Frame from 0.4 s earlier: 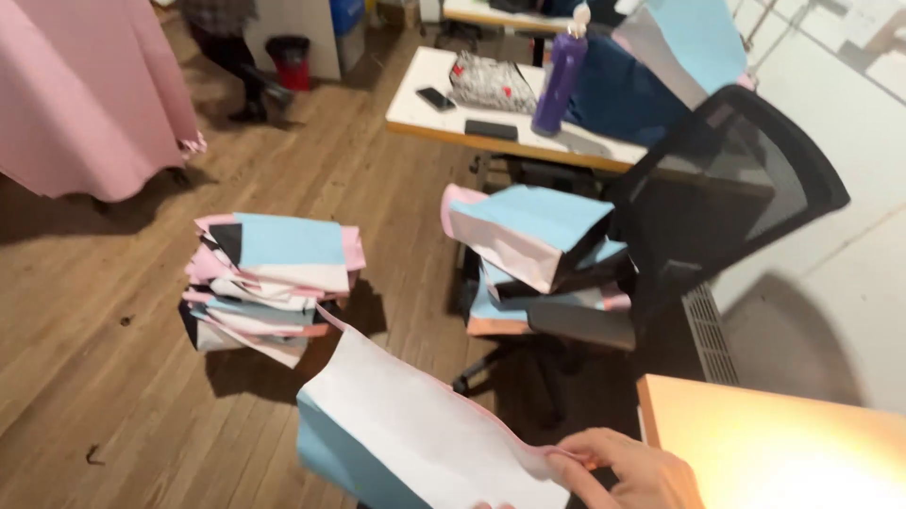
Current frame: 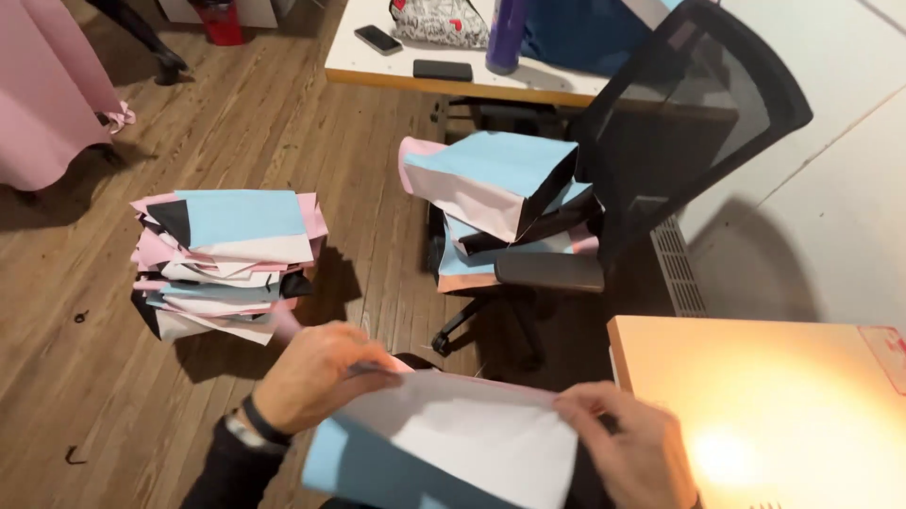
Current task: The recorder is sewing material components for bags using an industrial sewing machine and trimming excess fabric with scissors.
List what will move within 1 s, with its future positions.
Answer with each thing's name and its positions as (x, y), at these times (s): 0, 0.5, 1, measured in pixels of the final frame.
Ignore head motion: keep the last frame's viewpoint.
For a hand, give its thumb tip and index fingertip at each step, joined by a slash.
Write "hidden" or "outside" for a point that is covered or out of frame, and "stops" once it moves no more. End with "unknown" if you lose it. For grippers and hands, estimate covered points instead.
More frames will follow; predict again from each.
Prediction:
white, blue and pink fabric bag panel: (450, 438) (486, 441) (482, 434)
left hand: (396, 393)/(397, 367) (350, 405)/(351, 393) (326, 391)/(332, 381)
right hand: (559, 410)/(561, 403) (610, 382)/(601, 383) (637, 407)/(638, 408)

